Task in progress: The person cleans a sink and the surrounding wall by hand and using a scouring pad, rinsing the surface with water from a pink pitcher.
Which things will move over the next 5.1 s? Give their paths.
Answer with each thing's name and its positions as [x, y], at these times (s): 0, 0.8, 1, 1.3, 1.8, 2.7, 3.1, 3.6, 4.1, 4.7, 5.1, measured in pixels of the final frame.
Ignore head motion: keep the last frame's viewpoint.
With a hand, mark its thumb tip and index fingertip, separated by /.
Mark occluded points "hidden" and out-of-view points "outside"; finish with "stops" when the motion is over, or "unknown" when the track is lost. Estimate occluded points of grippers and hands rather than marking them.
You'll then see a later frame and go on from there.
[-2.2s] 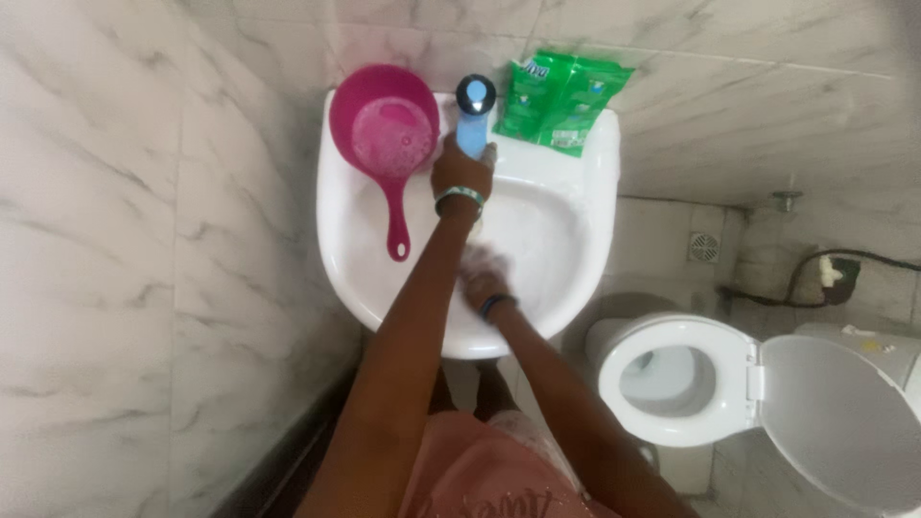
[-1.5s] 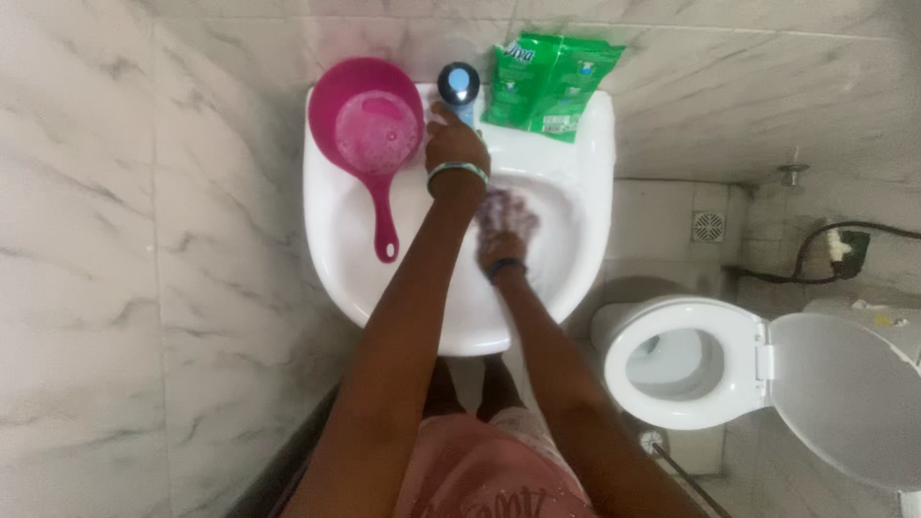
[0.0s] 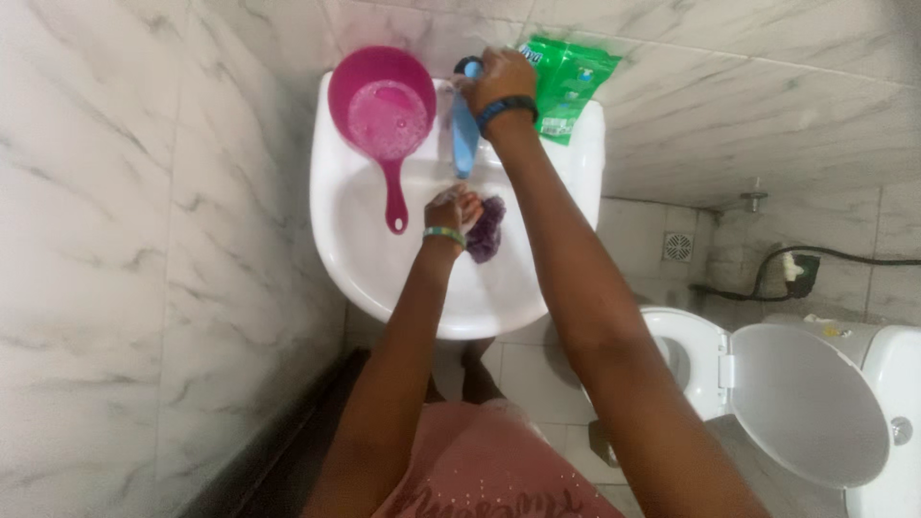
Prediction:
purple scouring pad: [486, 229] [486, 229] [486, 229] [486, 229] [486, 229] [474, 220] [444, 218] [455, 217] [464, 213] [464, 204] [404, 211]
left hand: [456, 193]/[461, 190] [477, 169]/[478, 175] [479, 168]/[476, 182] [474, 180]/[475, 189] [478, 184]/[478, 192] [444, 209]/[448, 210] [419, 204]/[433, 206] [439, 200]/[445, 204] [462, 194]/[462, 195] [455, 186]/[455, 180] [462, 186]/[457, 193]
right hand: [454, 68]/[482, 53] [465, 83]/[453, 90] [466, 87]/[445, 83] [453, 86]/[477, 67] [471, 86]/[472, 79] [448, 207]/[456, 206] [430, 209]/[426, 206] [447, 197]/[451, 197] [466, 199]/[469, 206] [463, 193]/[460, 185] [423, 230]/[422, 227]

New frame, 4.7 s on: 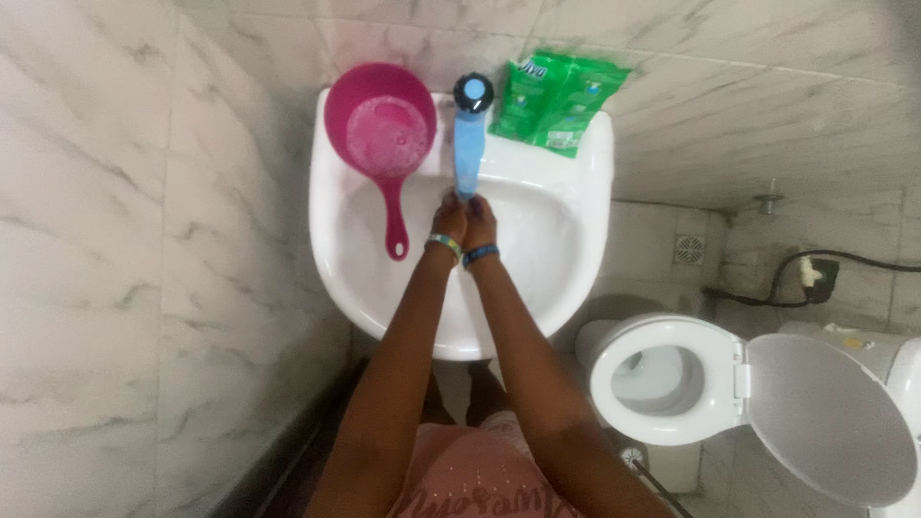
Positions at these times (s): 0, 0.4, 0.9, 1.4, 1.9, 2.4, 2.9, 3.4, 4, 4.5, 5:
pink plastic pitcher with handle: [381, 132] [381, 132] [381, 132] [381, 132] [381, 132] [381, 132] [381, 132] [387, 134] [399, 187] [401, 211] [379, 207]
purple scouring pad: [468, 213] [406, 220] [493, 298] [477, 237] [524, 225] [463, 261] [459, 225] [456, 215] [460, 219] [471, 229] [449, 215]
left hand: [458, 194]/[458, 187] [465, 195]/[460, 202] [478, 196]/[476, 204] [473, 199]/[472, 207] [477, 197]/[470, 202] [475, 198]/[474, 203] [446, 203]/[452, 207] [381, 172]/[418, 177] [420, 256]/[420, 256] [422, 279]/[392, 258] [406, 272]/[376, 252]
right hand: [466, 202]/[464, 192] [425, 240]/[425, 236] [479, 310]/[474, 302] [437, 250]/[439, 224] [514, 253]/[499, 229] [439, 272]/[448, 262] [438, 216]/[447, 197] [459, 206]/[466, 186] [479, 183]/[460, 196] [470, 205]/[472, 208] [468, 189]/[441, 196]

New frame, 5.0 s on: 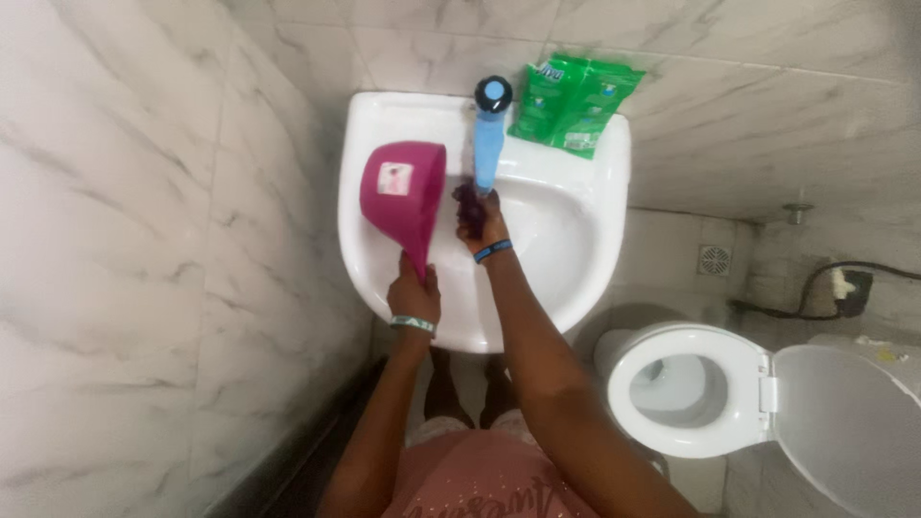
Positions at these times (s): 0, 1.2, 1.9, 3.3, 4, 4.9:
pink plastic pitcher with handle: [404, 199] [401, 207] [404, 205] [467, 226] [471, 229] [475, 225]
purple scouring pad: [471, 210] [482, 205] [477, 214] [553, 274] [523, 264] [501, 273]
left hand: [428, 263]/[400, 243] [429, 268]/[428, 265] [435, 267]/[431, 263] [469, 264]/[474, 278] [476, 280]/[470, 292] [481, 280]/[477, 288]
right hand: [490, 185]/[463, 192] [475, 194]/[474, 193] [482, 187]/[474, 201] [543, 235]/[540, 246] [512, 244]/[530, 234] [529, 187]/[523, 191]

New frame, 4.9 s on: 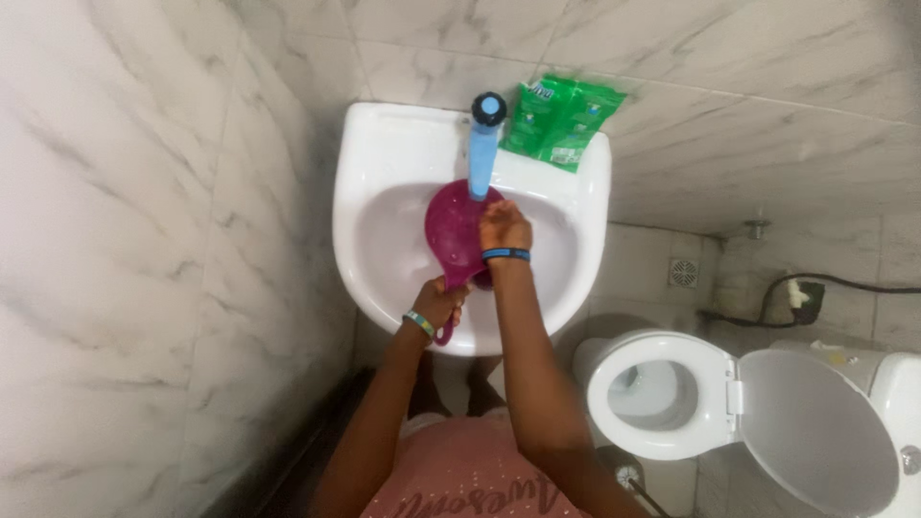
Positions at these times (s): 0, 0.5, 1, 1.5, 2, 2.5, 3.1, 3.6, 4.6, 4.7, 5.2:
pink plastic pitcher with handle: [462, 235] [463, 240] [459, 241] [458, 238] [461, 241] [459, 243] [461, 248] [463, 250] [476, 265] [471, 266] [451, 261]
left hand: [468, 287]/[464, 295] [468, 288]/[467, 292] [465, 290]/[462, 295] [464, 292]/[464, 296] [464, 293]/[463, 296] [462, 296]/[463, 294] [462, 301]/[463, 298] [461, 307]/[456, 315] [469, 320]/[472, 317] [465, 322]/[468, 316] [447, 319]/[449, 318]
right hand: [514, 199]/[508, 203] [511, 111]/[497, 108] [499, 180]/[491, 182] [501, 199]/[495, 204] [521, 177]/[502, 171] [515, 156]/[512, 153] [479, 123]/[487, 92] [485, 95]/[494, 94] [557, 170]/[565, 171] [570, 143]/[597, 132] [566, 118]/[578, 122]

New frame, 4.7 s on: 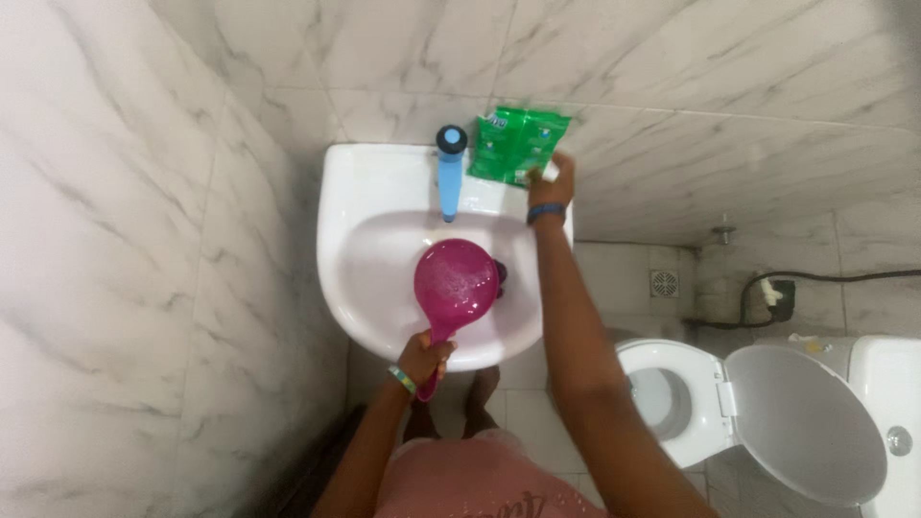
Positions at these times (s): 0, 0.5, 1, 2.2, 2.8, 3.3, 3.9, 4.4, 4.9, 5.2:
pink plastic pitcher with handle: [455, 289] [435, 286] [425, 271] [473, 260] [477, 256] [469, 243] [464, 242] [465, 235] [481, 232] [483, 231]
green detergent packet: [517, 145] [506, 151] [508, 266] [467, 316] stops
left hand: [453, 344]/[457, 338] [436, 343]/[438, 342] [430, 324]/[432, 317] [472, 311]/[468, 317] [476, 307]/[477, 308] [464, 297]/[467, 294] [458, 298]/[462, 291] [462, 292]/[459, 296] [479, 290]/[477, 292] [481, 289]/[480, 290]
right hand: [534, 168]/[556, 156] [526, 146]/[537, 148] [535, 267]/[537, 266] [477, 226]/[473, 226] outside unknown

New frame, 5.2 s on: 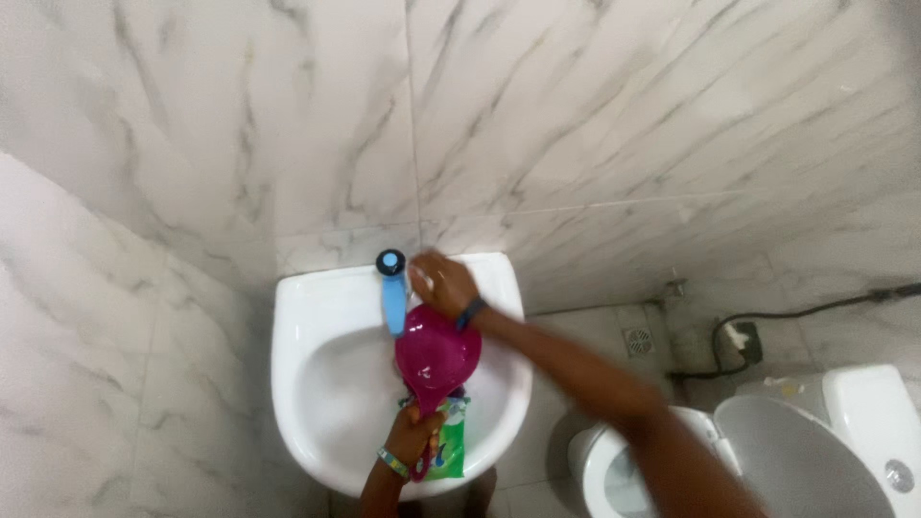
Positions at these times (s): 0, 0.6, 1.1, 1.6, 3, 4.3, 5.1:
pink plastic pitcher with handle: [436, 353] [434, 353] [439, 353] [442, 356] [426, 371] [413, 387] [419, 378]
left hand: [443, 415]/[443, 416] [446, 411]/[446, 411] [447, 412]/[449, 406] [448, 416]/[449, 413] [433, 433]/[436, 426] [421, 451]/[425, 444] [425, 444]/[426, 445]
right hand: [416, 276]/[415, 273] [443, 299]/[431, 308] [386, 66]/[354, 49] [412, 245]/[382, 231] [232, 70]/[160, 39] [425, 364]/[417, 367] [443, 237]/[432, 235]

